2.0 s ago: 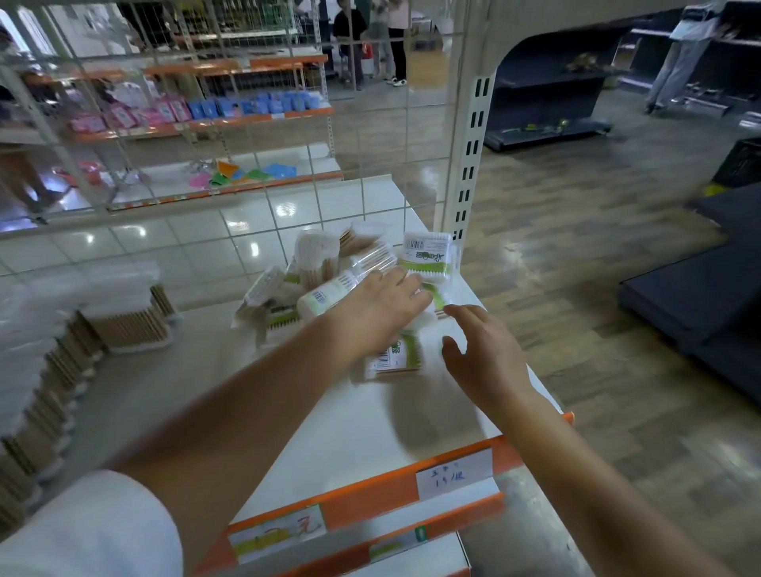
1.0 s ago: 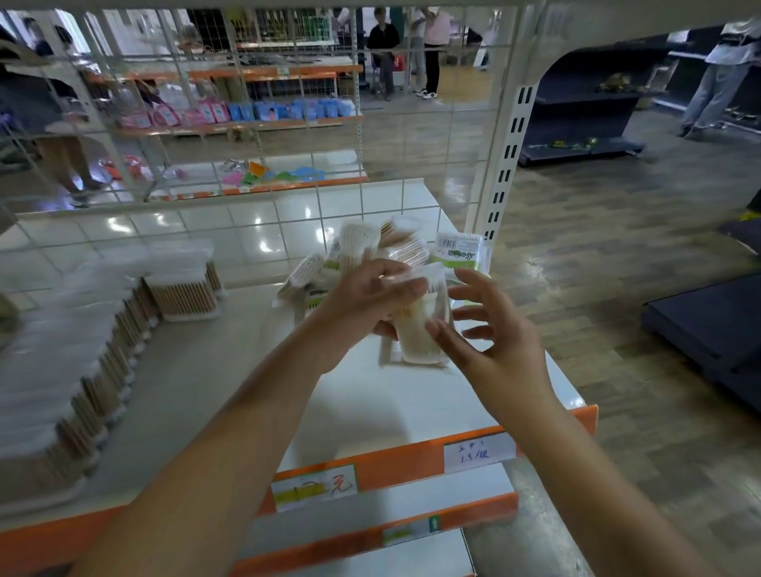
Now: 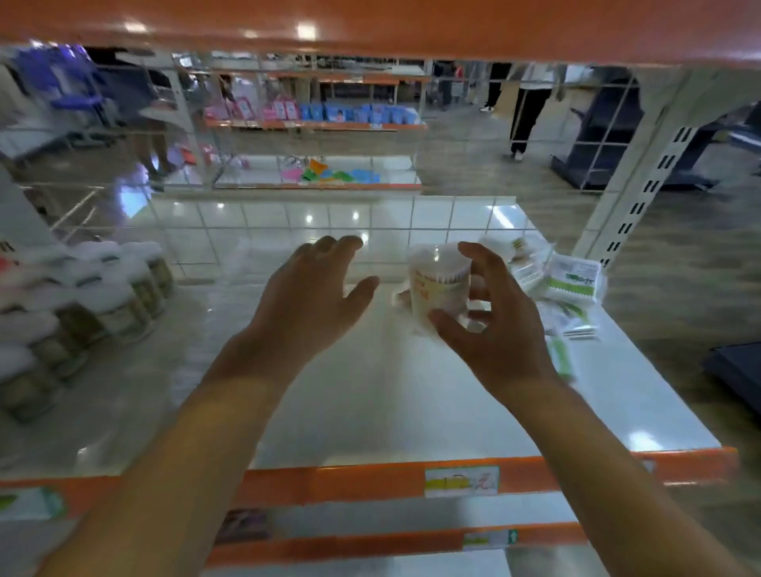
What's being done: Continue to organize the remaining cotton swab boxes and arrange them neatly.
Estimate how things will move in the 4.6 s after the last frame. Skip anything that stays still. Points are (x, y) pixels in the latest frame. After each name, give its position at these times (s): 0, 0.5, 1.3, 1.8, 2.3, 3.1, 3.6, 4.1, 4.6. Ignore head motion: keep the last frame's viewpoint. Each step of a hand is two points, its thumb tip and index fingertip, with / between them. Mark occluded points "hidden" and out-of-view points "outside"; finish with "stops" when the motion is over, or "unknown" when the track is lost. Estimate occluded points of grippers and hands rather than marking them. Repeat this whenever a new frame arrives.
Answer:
heart-shaped clear cotton swab box: (439, 289) (249, 289) (114, 349) (116, 331) (103, 331) (96, 337) stops
left hand: (376, 270)/(362, 227) (154, 285)/(148, 252) (3, 338)/(22, 348) (12, 335)/(15, 359) (22, 330)/(34, 342) (184, 325)/(187, 290) (337, 319)/(334, 288) (420, 308)/(412, 283) (399, 286)/(397, 277)
right hand: (430, 310)/(455, 241) (220, 316)/(242, 246) (80, 375)/(102, 324) (73, 357)/(106, 305) (78, 361)/(93, 304) (196, 320)/(202, 270) (352, 325)/(346, 285) (429, 290)/(426, 280) (412, 268)/(415, 268)

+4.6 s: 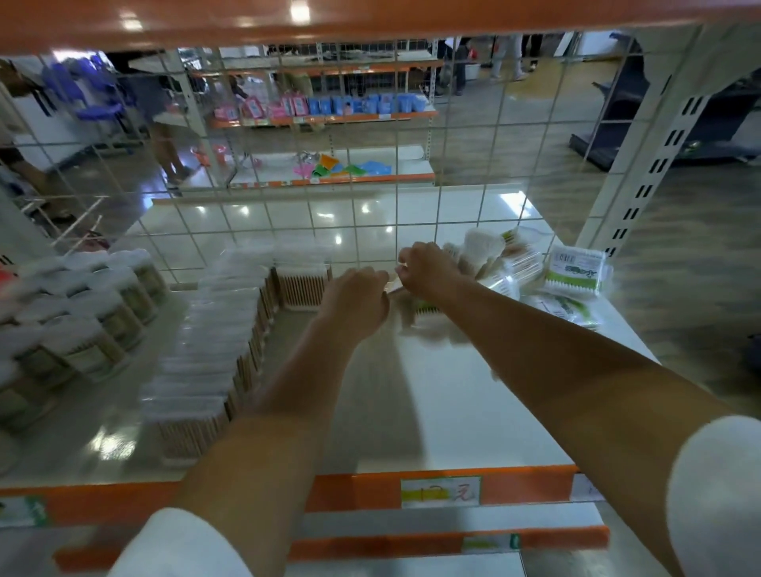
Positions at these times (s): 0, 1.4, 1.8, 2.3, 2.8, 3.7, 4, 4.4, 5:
green-label cotton swab packet: (396, 283) (401, 307) (385, 313) (382, 315) (328, 309) (302, 296) stops
left hand: (382, 286)/(382, 276) (369, 308)/(376, 289) (362, 319)/(360, 299) (385, 331)/(382, 321) (291, 297)/(297, 282) (260, 296)/(265, 293) (265, 290)/(266, 278) (329, 295)/(331, 272) (444, 330)/(447, 307)
right hand: (399, 265)/(404, 266) (409, 316)/(432, 295) (395, 323)/(411, 319) (374, 324)/(380, 304) (333, 299)/(336, 281) (321, 290)/(321, 264) (318, 285)/(323, 254) (371, 300)/(362, 277) (501, 340)/(487, 320)

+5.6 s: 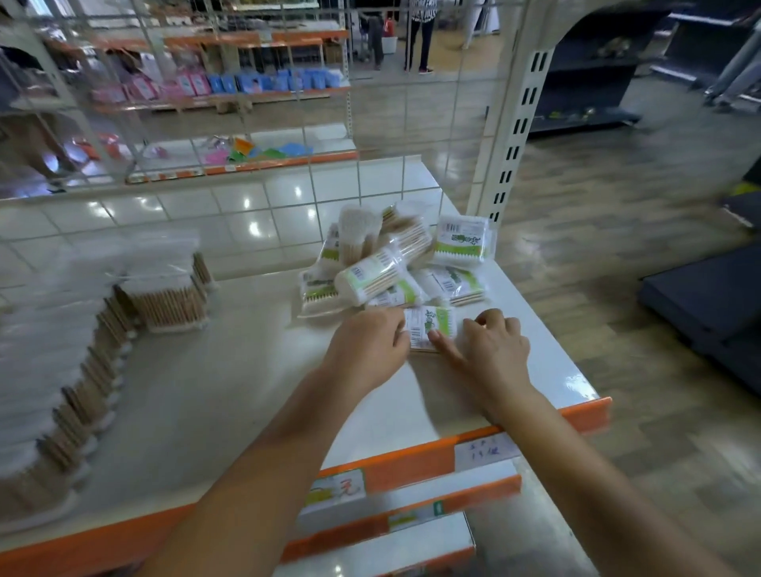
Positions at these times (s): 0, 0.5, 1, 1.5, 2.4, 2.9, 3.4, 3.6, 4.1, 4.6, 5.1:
green-label cotton swab packet: (430, 327) (433, 327) (431, 334) (392, 344) (183, 339) (167, 305) (163, 309) stops
left hand: (406, 322)/(396, 327) (408, 345)/(411, 344) (411, 334)/(411, 299) (382, 356)/(380, 334) (77, 376)/(92, 343) (22, 387)/(40, 376) (11, 379)/(30, 377) (56, 366)/(65, 351) (255, 364)/(261, 339) (365, 372)/(359, 360) (351, 287)/(344, 294)
right hand: (433, 329)/(466, 339) (431, 330)/(444, 300) (453, 331)/(479, 266) (418, 321)/(441, 323) (165, 350)/(167, 318) (149, 302)/(172, 261) (158, 297)/(163, 258) (157, 329)/(156, 291) (269, 377)/(272, 353) (412, 354)/(405, 331) (386, 254)/(378, 252)

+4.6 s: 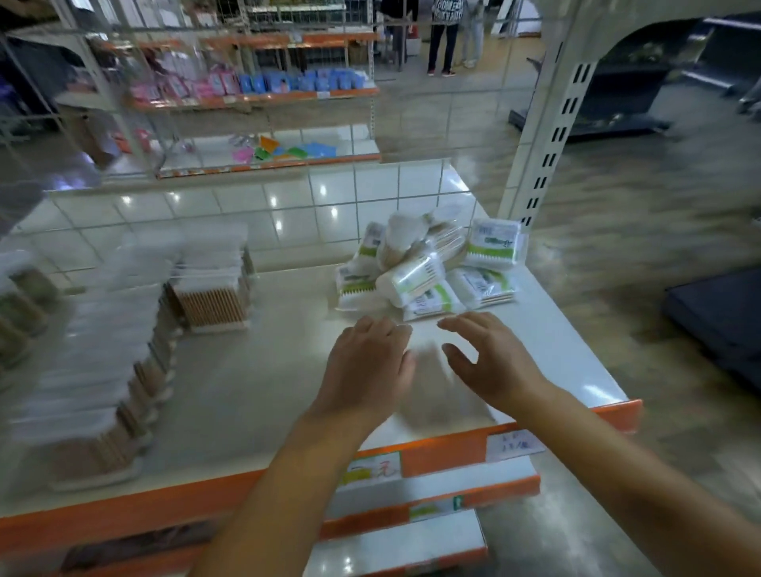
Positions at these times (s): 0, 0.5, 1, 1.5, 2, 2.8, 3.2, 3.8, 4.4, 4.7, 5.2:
heart-shaped clear cotton swab box: (402, 239) (402, 239) (401, 252) (412, 290) (381, 287) (118, 288) outside outside outside outside outside
left hand: (403, 364)/(397, 353) (389, 284)/(381, 290) (404, 279)/(399, 276) (424, 312)/(411, 287) (383, 321)/(359, 290) (15, 347)/outside outside outside outside outside outside
right hand: (447, 350)/(440, 327) (424, 254)/(415, 252) (434, 270)/(427, 267) (455, 291)/(453, 260) (370, 303)/(402, 250) (46, 324)/(83, 235) outside outside outside outside outside

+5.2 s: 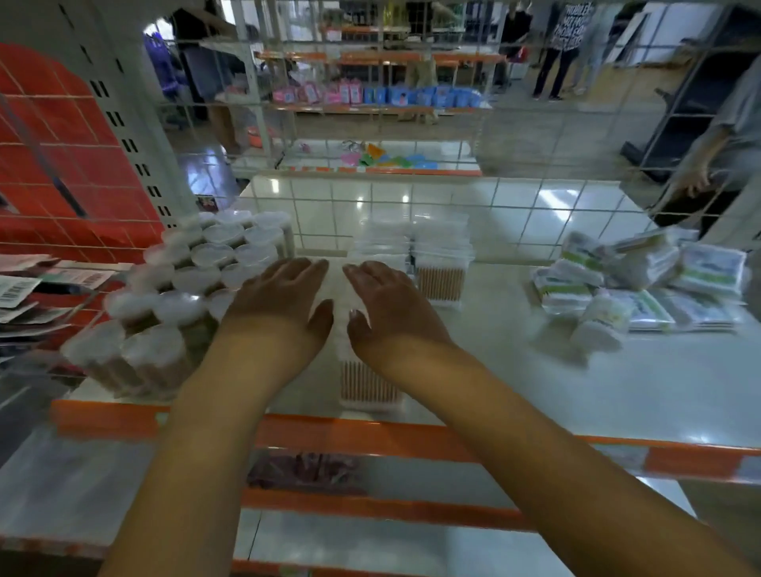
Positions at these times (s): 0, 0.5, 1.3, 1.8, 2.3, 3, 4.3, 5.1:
green-label cotton swab packet: (709, 270) (709, 270) (709, 270) (711, 271) (720, 271) outside (630, 315) (411, 336)
left hand: (332, 291)/(327, 245) (535, 316)/(528, 275) (702, 334)/(682, 317) (695, 326)/(682, 314) (701, 321)/(689, 300) outside (601, 321)/(627, 271) (404, 369)/(411, 321)
right hand: (346, 305)/(340, 252) (532, 323)/(524, 272) (722, 320)/(711, 299) (705, 274)/(728, 280) (723, 282)/(743, 276) outside (688, 321)/(677, 304) (406, 346)/(409, 301)

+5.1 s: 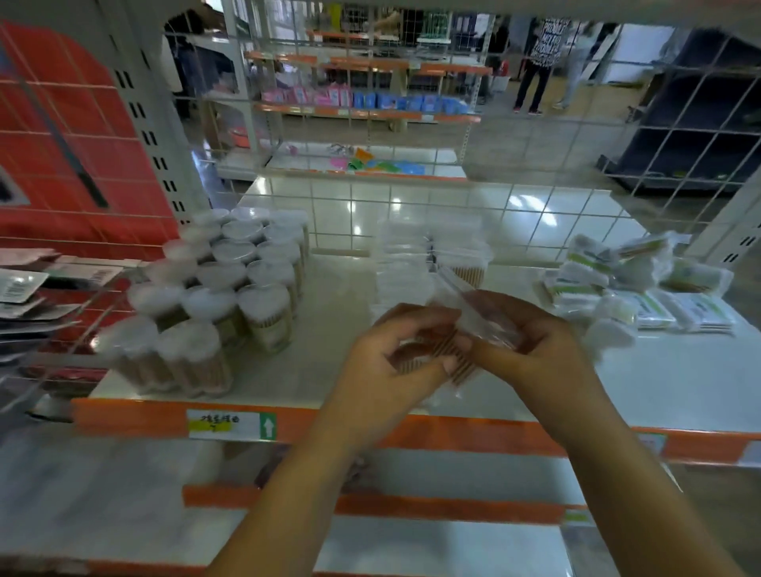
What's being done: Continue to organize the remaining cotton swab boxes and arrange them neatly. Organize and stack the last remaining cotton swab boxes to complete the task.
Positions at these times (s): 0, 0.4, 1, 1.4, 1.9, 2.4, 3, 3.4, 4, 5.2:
green-label cotton swab packet: (466, 327) (443, 386) (480, 302) (464, 285) (458, 286) (463, 282) stops
clear cotton swab tub with yellow-green label: (611, 324) (611, 324) (611, 324) (611, 324) (611, 324) (611, 324) (611, 324) (606, 321) (607, 322) (568, 277)
left hand: (461, 358)/(470, 312) (410, 376)/(419, 343) (441, 345)/(444, 308) (432, 339)/(446, 309) (444, 320)/(445, 292) (540, 300)/(537, 261) (616, 330)/(599, 310) (627, 318)/(597, 314) (630, 335)/(604, 316) (596, 301)/(541, 273)
right hand: (456, 338)/(464, 294) (461, 376)/(460, 345) (485, 294)/(486, 270) (476, 274)/(472, 260) (474, 276)/(469, 258) (527, 307)/(520, 280) (633, 323)/(621, 304) (618, 302)/(601, 287) (606, 305)/(604, 294) (585, 268)/(597, 248)

